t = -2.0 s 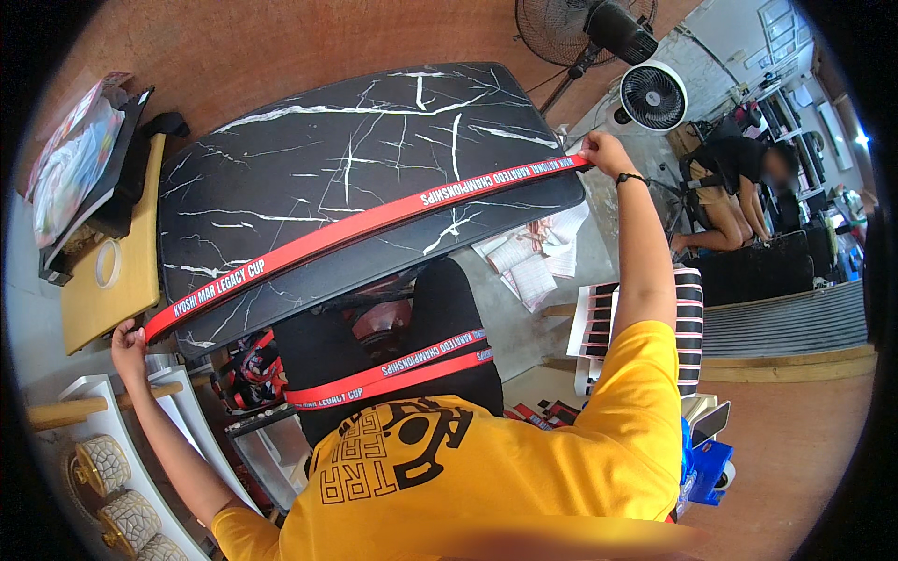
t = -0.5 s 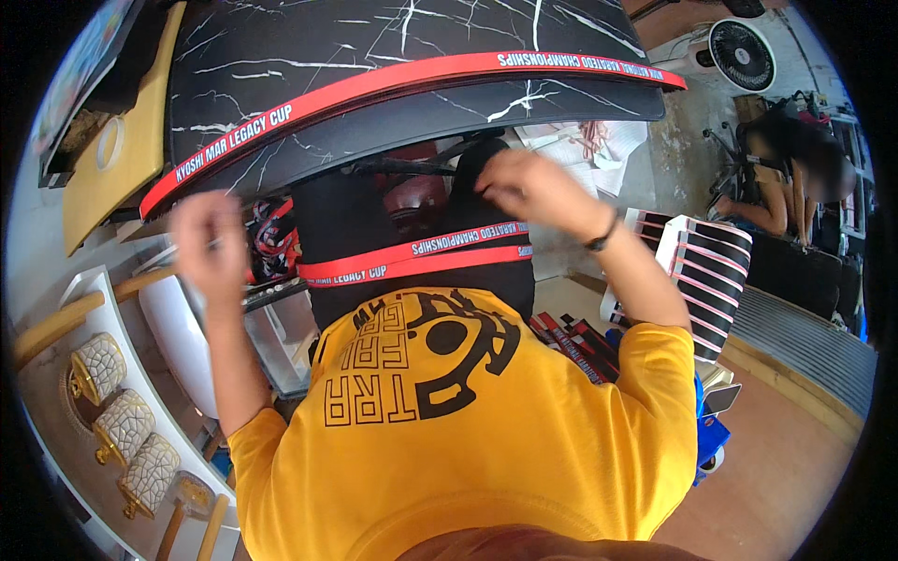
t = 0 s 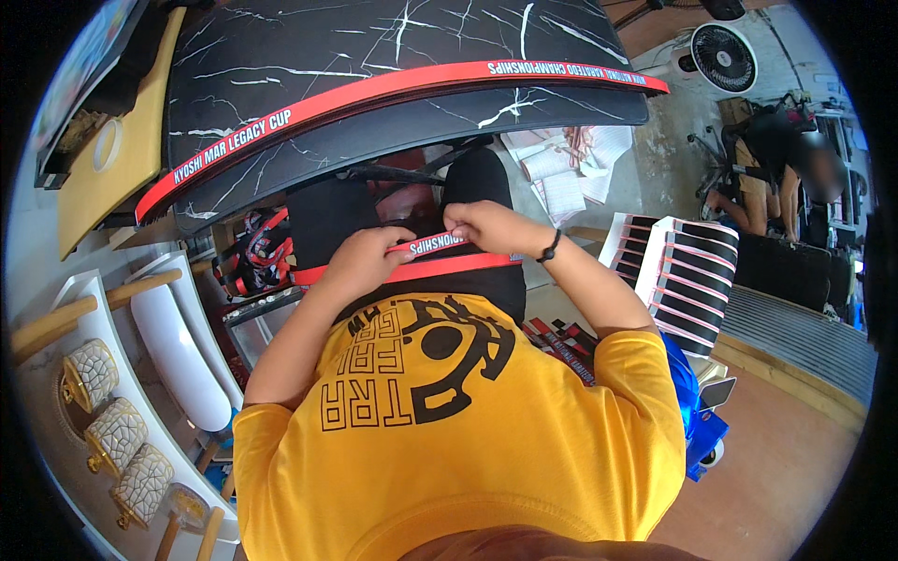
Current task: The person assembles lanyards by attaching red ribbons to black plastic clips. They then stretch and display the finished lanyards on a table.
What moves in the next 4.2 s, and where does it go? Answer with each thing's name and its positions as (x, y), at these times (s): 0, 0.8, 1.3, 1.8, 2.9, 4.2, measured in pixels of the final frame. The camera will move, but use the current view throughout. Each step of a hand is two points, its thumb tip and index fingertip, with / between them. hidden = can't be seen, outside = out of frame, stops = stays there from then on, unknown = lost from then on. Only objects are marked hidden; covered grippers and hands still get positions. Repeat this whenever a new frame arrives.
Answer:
red printed lanyard: (428, 244) (425, 153) (424, 155) (381, 85) (382, 80) (395, 95)
left hand: (408, 257)/(406, 237) (217, 243)/(220, 244) (221, 237)/(227, 238) (125, 223)/(126, 205) (144, 208)/(132, 200) (138, 216)/(128, 208)
right hand: (454, 236)/(455, 231) (611, 123)/(610, 126) (611, 120)/(615, 130) (637, 62)/(644, 79) (591, 52)/(617, 57) (651, 83)/(658, 82)

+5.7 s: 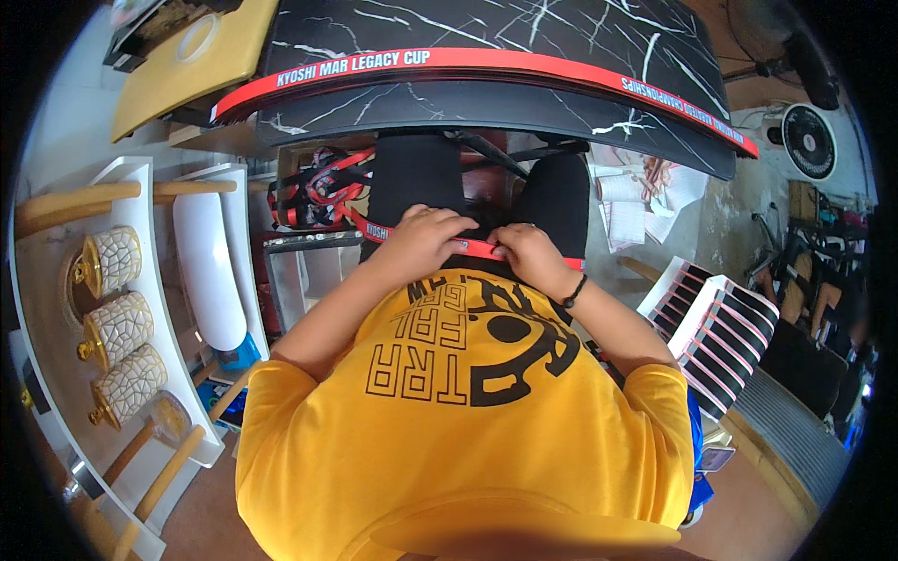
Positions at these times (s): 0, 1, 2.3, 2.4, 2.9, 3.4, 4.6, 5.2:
red printed lanyard: (474, 248) (486, 226) (508, 133) (504, 130) (446, 63) (458, 17) (482, 51) (507, 72)
left hand: (462, 248)/(472, 226) (397, 255)/(407, 222) (343, 207)/(356, 170) (319, 207)/(331, 176) (195, 120)/(203, 113) (203, 108)/(207, 101) (226, 111)/(203, 104) (213, 116)/(195, 105)
right hand: (501, 250)/(496, 242) (541, 226)/(540, 219) (623, 129)/(626, 125) (626, 125)/(629, 121) (621, 73)/(625, 76) (728, 32)/(746, 59) (741, 67)/(759, 94) (743, 111)/(753, 133)

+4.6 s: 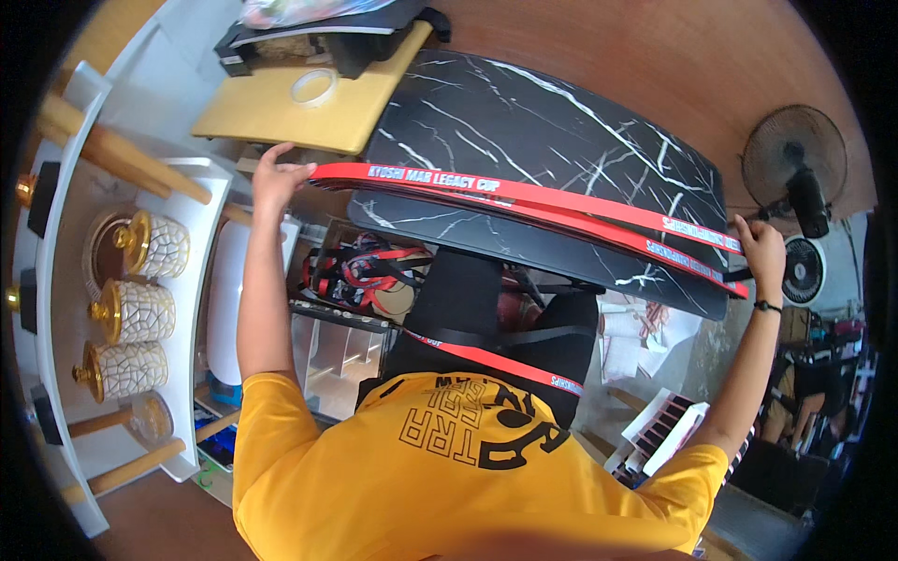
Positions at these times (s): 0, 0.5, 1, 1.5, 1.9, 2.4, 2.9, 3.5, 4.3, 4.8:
red printed lanyard: (547, 196) (561, 214) (554, 215) (554, 214) stops
red printed lanyard: (498, 362) (498, 362) (498, 362) (498, 362) (498, 362) (498, 362) (484, 356) (511, 338) (534, 264) (552, 178)
left hand: (314, 166)/(293, 147) (295, 162)/(281, 143) (289, 163)/(278, 146) (285, 163)/(274, 146) (285, 164)/(275, 146) (284, 151)/(273, 137) (491, 329)/(503, 313) (414, 336)/(429, 322) (288, 189)/(297, 183) (307, 151)/(294, 133)
right hand: (741, 220)/(753, 241) (739, 254)/(745, 273) (735, 259)/(739, 275) (732, 257)/(736, 274) (734, 262)/(738, 272) (781, 288)/(779, 287) (522, 375)/(526, 359) (592, 343)/(591, 345) (696, 329)/(699, 332) (752, 231)/(762, 250)

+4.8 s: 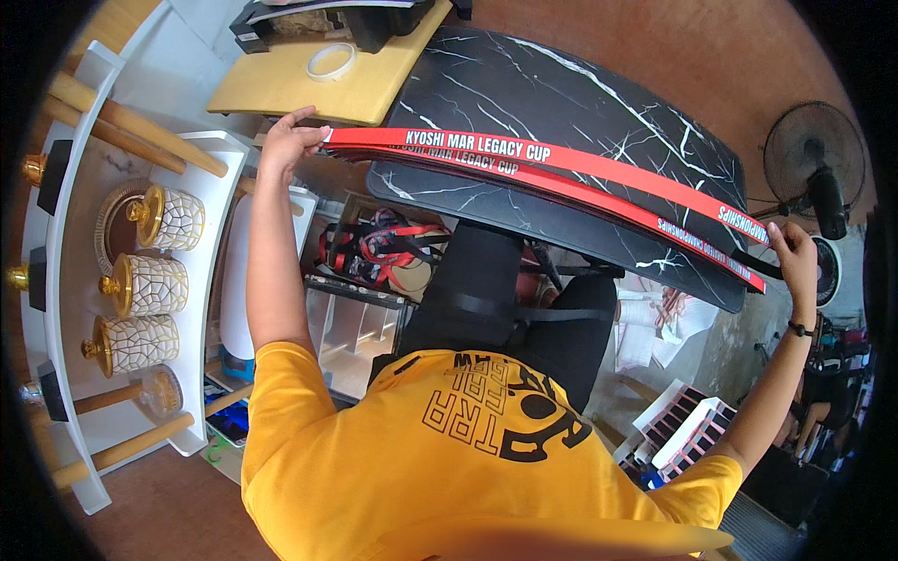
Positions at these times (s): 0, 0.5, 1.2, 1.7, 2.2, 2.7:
red printed lanyard: (575, 160) (567, 174) (587, 202) stops
left hand: (325, 128)/(313, 111) (328, 139)/(316, 119) (306, 141)/(299, 123) (302, 143)/(295, 125) (299, 144)/(293, 127) (299, 130)/(281, 120)
right hand: (773, 227)/(782, 247) (746, 230)/(760, 248) (759, 256)/(764, 275) (754, 258)/(757, 275) (754, 258)/(757, 275) (747, 283)/(745, 288)

